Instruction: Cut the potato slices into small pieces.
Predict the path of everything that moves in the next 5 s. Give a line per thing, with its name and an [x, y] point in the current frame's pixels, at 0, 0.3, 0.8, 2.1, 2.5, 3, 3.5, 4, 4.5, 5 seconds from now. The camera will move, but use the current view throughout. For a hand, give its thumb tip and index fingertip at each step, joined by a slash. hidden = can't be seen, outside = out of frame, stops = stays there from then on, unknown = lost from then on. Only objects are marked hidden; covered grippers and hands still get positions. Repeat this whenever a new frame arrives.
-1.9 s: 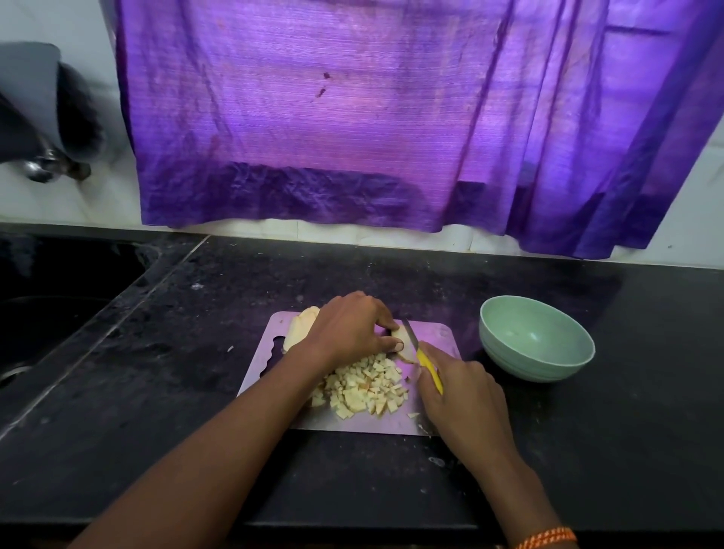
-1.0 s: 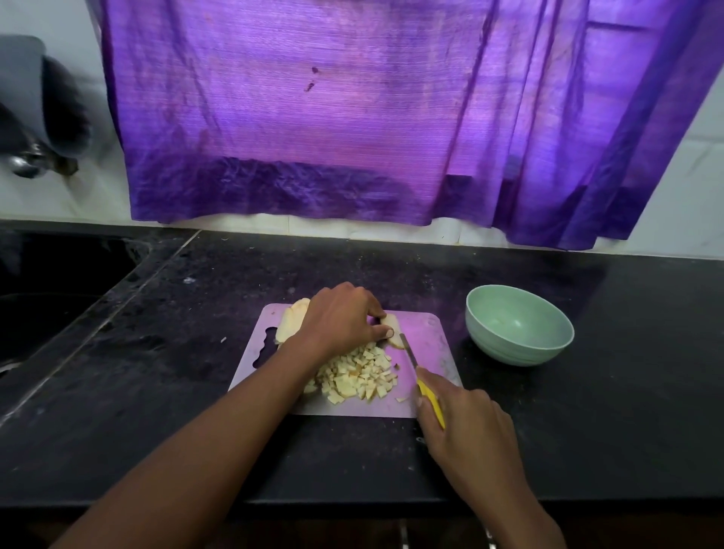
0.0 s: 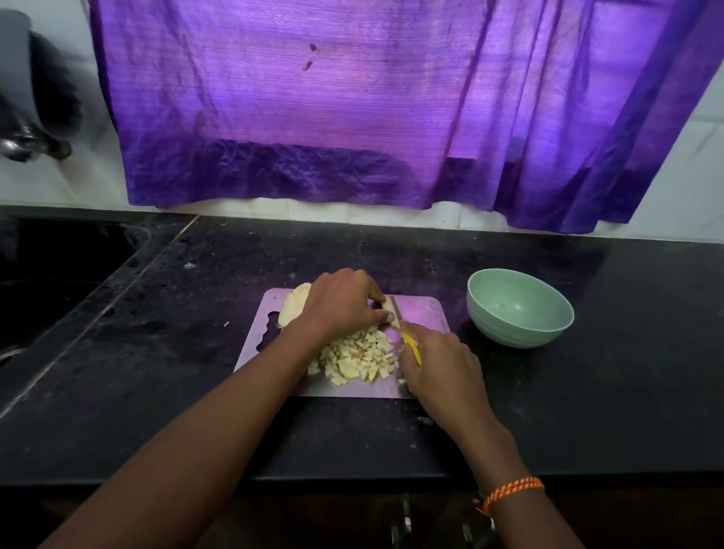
yellow-handled knife: [405, 336] [422, 375] [420, 332] [421, 337] [397, 323] [407, 346] [430, 332] [432, 329] [425, 334] [430, 330]
left hand: [392, 309]/[380, 297] [393, 310]/[384, 294] [391, 308]/[383, 294] [389, 305]/[379, 294] [390, 303]/[379, 295] [387, 305]/[375, 299] [382, 299]/[389, 286] [394, 305]/[393, 297] [396, 303]/[388, 295] [399, 300]/[401, 287]
right hand: [404, 336]/[399, 316] [421, 381]/[416, 345] [421, 346]/[421, 312] [425, 351]/[423, 318] [398, 328]/[391, 304] [407, 352]/[400, 327] [435, 343]/[431, 318] [436, 341]/[432, 314] [426, 338]/[421, 313] [429, 338]/[426, 308]

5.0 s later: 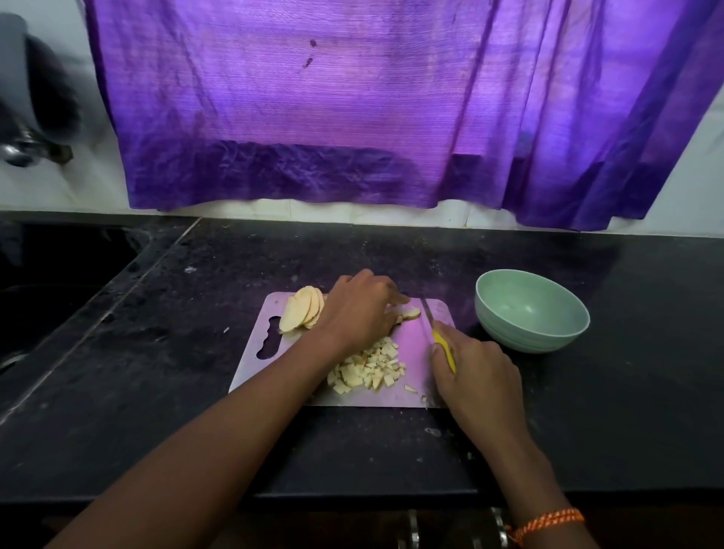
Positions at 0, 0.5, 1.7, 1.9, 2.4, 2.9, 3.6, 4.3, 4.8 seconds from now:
yellow-handled knife: [437, 335] [435, 335] [422, 333] [418, 337] [429, 359] [410, 334] [426, 350] [403, 335] [420, 348]
left hand: [404, 303]/[406, 290] [402, 304]/[397, 296] [397, 302]/[388, 298] [395, 304]/[388, 300] [395, 301]/[387, 297] [393, 299]/[381, 296] [393, 300]/[382, 295] [387, 299]/[381, 292] [385, 298]/[380, 295]
right hand: [436, 344]/[432, 312] [436, 345]/[431, 312] [425, 344]/[418, 310] [422, 344]/[414, 313] [431, 367]/[422, 331] [416, 343]/[406, 313] [431, 364]/[423, 328] [402, 337]/[399, 308] [422, 357]/[419, 324]

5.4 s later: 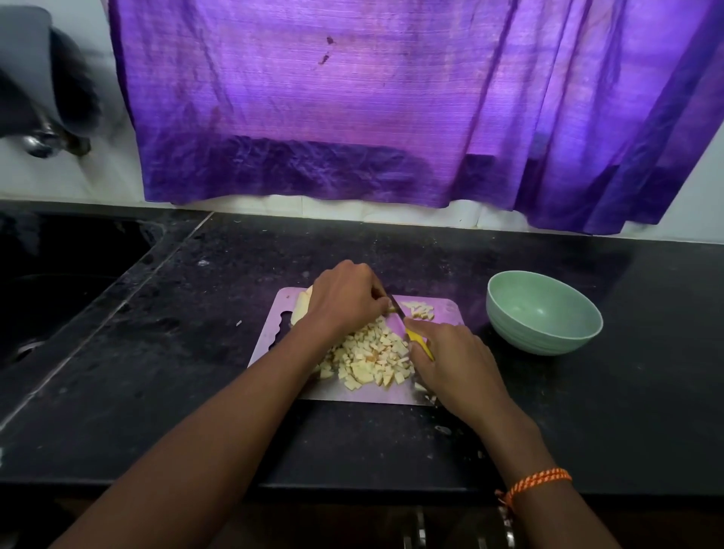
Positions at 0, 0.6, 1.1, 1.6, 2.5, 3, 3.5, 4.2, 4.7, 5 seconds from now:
yellow-handled knife: [408, 331] [430, 346] [409, 333] [422, 352] [407, 335] [460, 327] [465, 329] [428, 331] [416, 338] [411, 336]
left hand: [389, 294]/[383, 292] [395, 296]/[389, 293] [381, 292]/[378, 294] [391, 300]/[376, 299] [385, 295]/[375, 296] [365, 277]/[379, 283] [369, 275]/[385, 287] [374, 289]/[390, 290] [363, 288]/[378, 304] [388, 295]/[399, 301]
right hand: [411, 336]/[408, 307] [434, 358]/[429, 325] [413, 341]/[406, 312] [426, 361]/[415, 328] [411, 341]/[402, 312] [467, 341]/[459, 316] [476, 336]/[474, 335] [443, 337]/[430, 320] [436, 348]/[420, 329] [433, 348]/[416, 328]

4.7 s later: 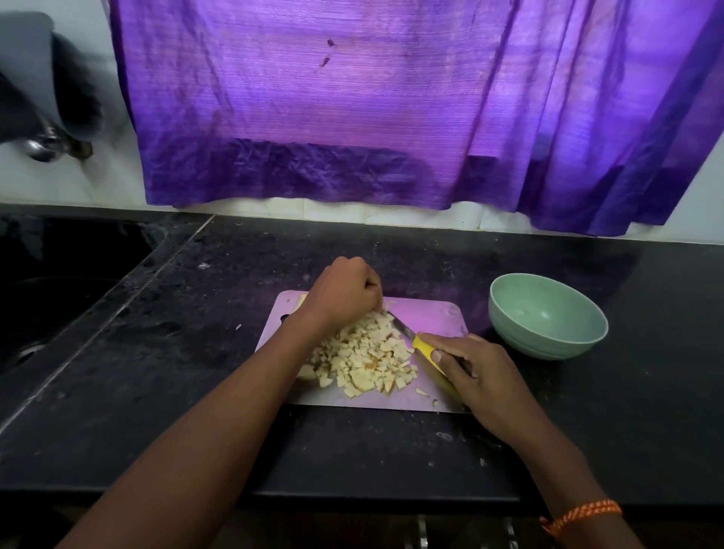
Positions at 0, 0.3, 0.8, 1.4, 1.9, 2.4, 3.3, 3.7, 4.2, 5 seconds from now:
yellow-handled knife: [417, 342] [412, 340] [436, 328] [409, 332] [432, 322] [429, 326] [450, 321] [432, 329] [446, 339] [441, 338]
potato slice: [300, 308] [300, 308] [300, 308] [300, 308] [300, 308] [298, 309] [412, 314] [416, 316] stops
left hand: [364, 291]/[378, 308] [389, 298]/[400, 304] [371, 298]/[376, 298] [361, 296]/[376, 299] [323, 287]/[326, 281] [307, 279]/[321, 279] [393, 297]/[405, 275] [397, 299]/[404, 295] [396, 299]/[399, 297] [412, 314]/[400, 305]
right hand: [437, 353]/[421, 333] [434, 352]/[417, 332] [470, 334]/[454, 321] [443, 336]/[422, 326] [464, 330]/[446, 317] [462, 331]/[445, 319] [484, 326]/[469, 335] [441, 346]/[441, 344] [452, 351]/[445, 330] [442, 344]/[438, 319]

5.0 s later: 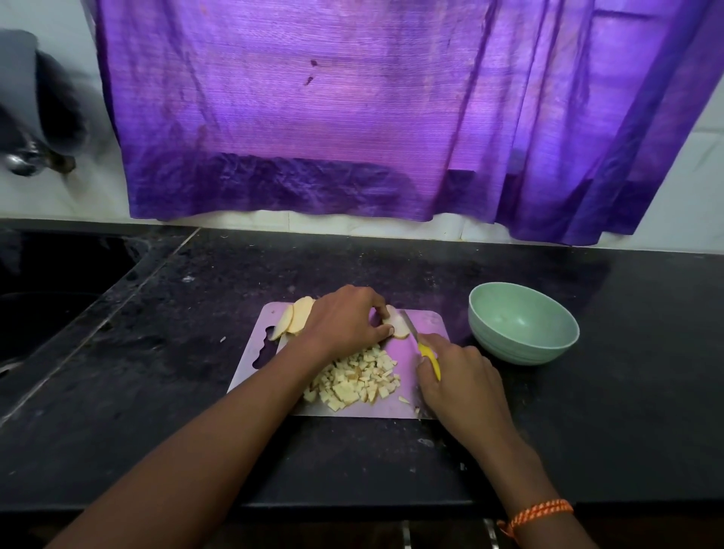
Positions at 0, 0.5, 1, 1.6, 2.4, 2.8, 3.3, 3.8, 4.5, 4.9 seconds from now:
yellow-handled knife: [422, 346] [441, 374] [413, 337] [433, 377] [417, 329] [413, 334] [418, 359] [426, 370] [409, 335] [405, 340]
right hand: [423, 352]/[419, 328] [443, 384]/[437, 352] [418, 342]/[413, 317] [432, 382]/[430, 353] [421, 339]/[420, 312] [418, 339]/[417, 315] [416, 362]/[415, 338] [425, 376]/[424, 346] [413, 343]/[410, 319] [406, 343]/[402, 323]

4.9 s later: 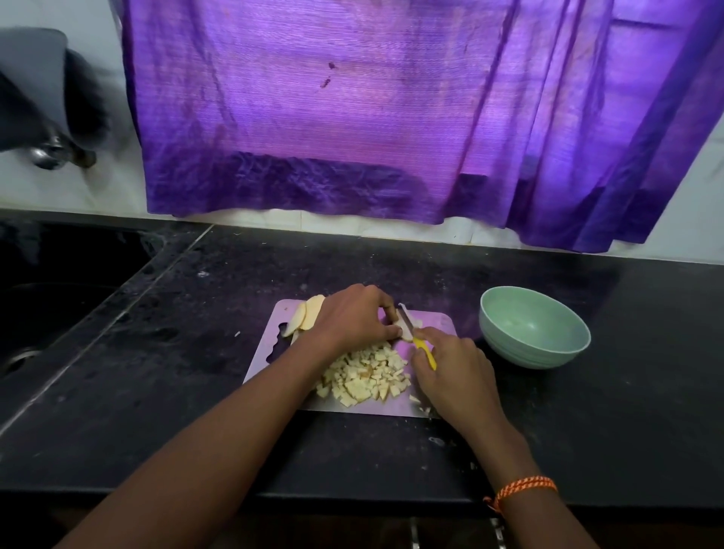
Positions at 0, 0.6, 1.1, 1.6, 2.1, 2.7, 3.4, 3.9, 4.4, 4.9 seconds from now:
yellow-handled knife: [416, 341] [449, 381] [420, 341] [435, 335] [439, 337] [427, 337] [411, 338] [430, 376] [420, 356] [413, 336]
left hand: [402, 326]/[391, 319] [401, 327]/[393, 320] [402, 326]/[391, 321] [403, 325]/[391, 318] [403, 331]/[426, 304] [397, 314]/[390, 305] [400, 325]/[384, 316] [401, 325]/[382, 315] [400, 322]/[385, 311] [395, 315]/[386, 308]
right hand: [418, 343]/[414, 323] [449, 390]/[446, 362] [420, 346]/[419, 327] [438, 342]/[438, 318] [443, 343]/[442, 321] [432, 345]/[428, 319] [413, 342]/[407, 319] [429, 383]/[425, 356] [422, 361]/[417, 337] [416, 341]/[412, 319]

